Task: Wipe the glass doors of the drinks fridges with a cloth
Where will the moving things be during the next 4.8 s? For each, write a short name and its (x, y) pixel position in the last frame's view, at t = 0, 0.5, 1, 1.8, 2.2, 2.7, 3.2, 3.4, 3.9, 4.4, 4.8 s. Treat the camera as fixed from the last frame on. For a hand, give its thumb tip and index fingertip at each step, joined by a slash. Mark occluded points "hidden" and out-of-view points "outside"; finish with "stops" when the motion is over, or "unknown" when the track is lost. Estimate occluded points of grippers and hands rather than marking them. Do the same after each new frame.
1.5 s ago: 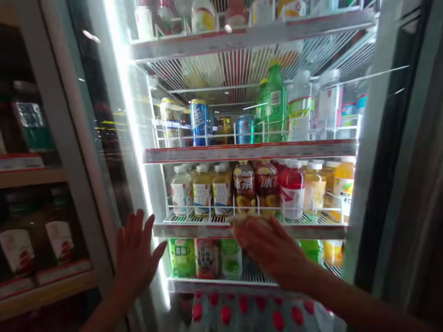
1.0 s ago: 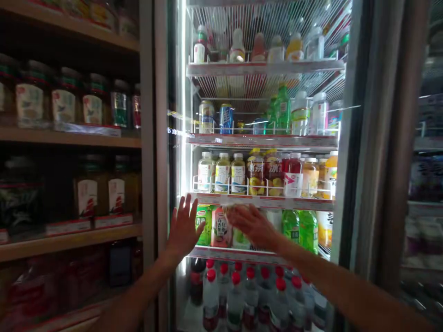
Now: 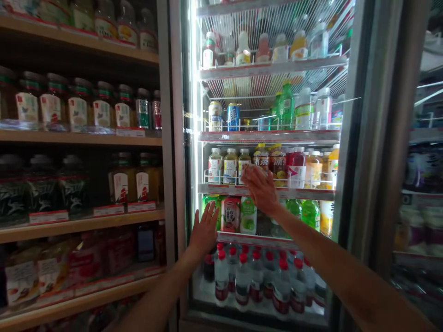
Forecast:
small beige cloth: (251, 175) (278, 177) (286, 190) (327, 196) (330, 233) (339, 216) (330, 213) (289, 236) (260, 251) (234, 231) (213, 235)
left hand: (212, 228)/(218, 210) (233, 226)/(237, 207) (239, 220)/(239, 203) (241, 222)/(240, 204) (240, 232)/(239, 214) (237, 238)/(238, 220) (232, 240)/(232, 222) (231, 243)/(231, 225) (217, 249)/(220, 233) (201, 247)/(206, 228) (191, 249)/(194, 229)
right hand: (248, 198)/(239, 186) (272, 201)/(264, 187) (281, 213)/(273, 199) (316, 214)/(315, 197) (320, 242)/(320, 226) (324, 230)/(331, 215) (313, 230)/(320, 215) (290, 248)/(282, 232) (262, 256)/(249, 244) (237, 244)/(225, 232) (217, 246)/(203, 236)

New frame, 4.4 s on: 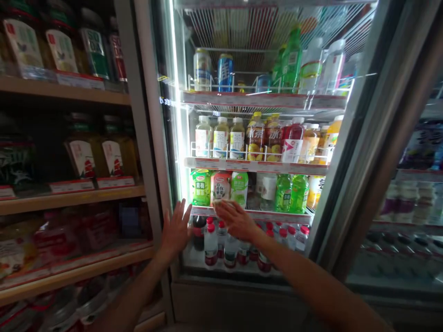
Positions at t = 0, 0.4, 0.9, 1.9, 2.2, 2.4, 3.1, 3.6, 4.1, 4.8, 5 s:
small beige cloth: (222, 207) (200, 211) (196, 208) (276, 185) (275, 218) (284, 195) (316, 206) (334, 193) (279, 186) (223, 209) (217, 181)
left hand: (187, 223)/(192, 204) (176, 225)/(179, 205) (166, 223)/(167, 203) (223, 215)/(227, 197) (231, 218)/(236, 200) (237, 219)/(242, 202) (245, 221)/(252, 206) (241, 217)/(246, 200) (219, 220)/(224, 201) (183, 219)/(189, 198) (181, 214)/(186, 194)
right hand: (225, 218)/(213, 208) (205, 221)/(189, 212) (203, 219)/(186, 214) (270, 208)/(264, 194) (273, 227)/(263, 215) (277, 215)/(273, 200) (303, 217)/(310, 202) (317, 206)/(329, 191) (272, 210)/(268, 194) (226, 219)/(214, 208) (214, 202)/(206, 188)

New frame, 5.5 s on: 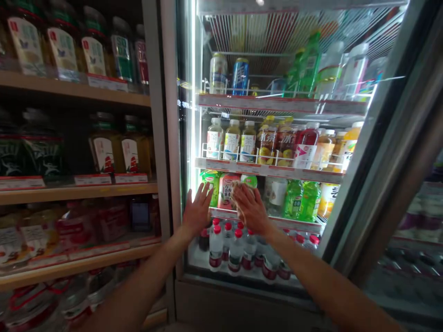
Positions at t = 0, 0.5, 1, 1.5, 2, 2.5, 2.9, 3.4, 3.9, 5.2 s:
small beige cloth: (239, 193) (269, 204) (296, 208) (329, 203) (356, 195) (312, 174) (275, 177) (259, 171) (234, 181) (262, 170)
left hand: (208, 208)/(213, 189) (232, 203)/(238, 185) (253, 205)/(261, 188) (260, 207)/(269, 191) (258, 209)/(266, 194) (235, 202)/(240, 185) (218, 206)/(222, 186) (204, 206)/(208, 186) (198, 202)/(202, 182) (213, 195)/(219, 176)
right hand: (239, 208)/(231, 195) (270, 213)/(260, 200) (294, 217)/(285, 203) (317, 215)/(320, 199) (335, 208)/(350, 192) (297, 195)/(298, 178) (269, 196)/(263, 181) (253, 196)/(247, 180) (232, 204)/(223, 189) (257, 192)/(249, 178)

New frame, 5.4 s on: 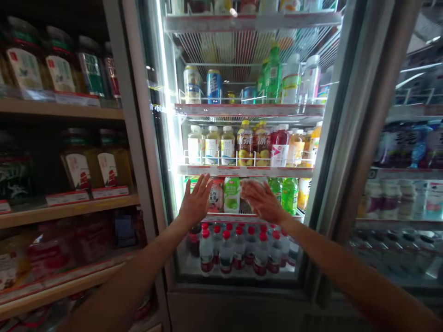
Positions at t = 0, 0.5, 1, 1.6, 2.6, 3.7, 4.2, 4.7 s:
small beige cloth: (250, 189) (288, 164) (322, 163) (268, 213) (211, 201) (254, 209) (273, 210) (307, 187)
left hand: (207, 199)/(213, 180) (233, 193)/(242, 174) (250, 195)/(259, 178) (228, 212)/(234, 196) (181, 220)/(189, 202) (222, 206)/(227, 190) (232, 204)/(242, 188) (230, 199)/(238, 182)
right hand: (251, 197)/(241, 187) (281, 185)/(276, 171) (308, 182)/(313, 165) (270, 221)/(260, 209) (214, 220)/(202, 210) (258, 216)/(247, 207) (275, 215)/(264, 205) (302, 199)/(302, 183)

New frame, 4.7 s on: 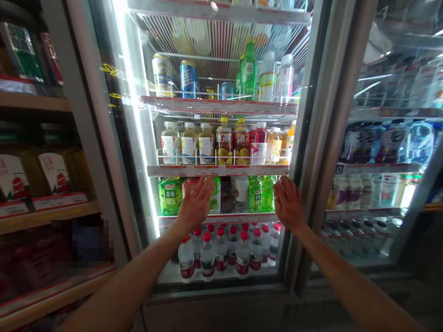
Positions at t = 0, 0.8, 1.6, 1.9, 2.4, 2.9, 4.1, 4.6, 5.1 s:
small beige cloth: (283, 186) (205, 193) (155, 219) (167, 211) (207, 216) (240, 197) (281, 204) (252, 207) (225, 193)
left hand: (207, 202)/(215, 184) (160, 203)/(163, 183) (122, 222)/(130, 199) (128, 218)/(135, 195) (165, 210)/(173, 189) (201, 207)/(210, 189) (222, 208)/(232, 193) (207, 209)/(215, 193) (187, 212)/(193, 192)
right hand: (279, 198)/(278, 183) (210, 198)/(198, 188) (164, 222)/(146, 219) (175, 219)/(158, 216) (213, 218)/(199, 213) (244, 207)/(233, 198) (276, 207)/(274, 193) (254, 210)/(243, 200) (227, 208)/(214, 198)

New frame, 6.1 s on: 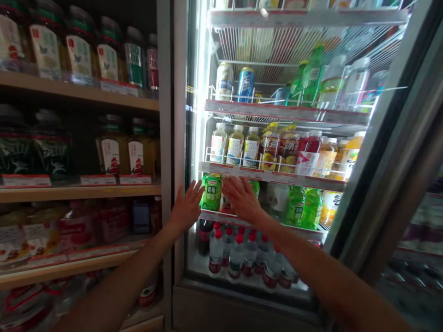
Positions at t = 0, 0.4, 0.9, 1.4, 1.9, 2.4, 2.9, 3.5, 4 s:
small beige cloth: (230, 185) (238, 171) (268, 195) (298, 207) (342, 208) (310, 190) (267, 170) (217, 198) (210, 199)
left hand: (198, 205)/(204, 188) (199, 201)/(206, 184) (228, 199)/(236, 182) (262, 202)/(274, 188) (269, 205)/(280, 191) (254, 200)/(261, 185) (216, 200)/(223, 183) (190, 200)/(197, 183) (182, 200)/(190, 183)
right hand: (232, 205)/(221, 194) (236, 195)/(226, 182) (270, 207)/(259, 196) (302, 210)/(290, 199) (331, 216)/(330, 200) (305, 204)/(296, 190) (262, 194)/(253, 180) (221, 203)/(208, 197) (215, 205)/(204, 201)

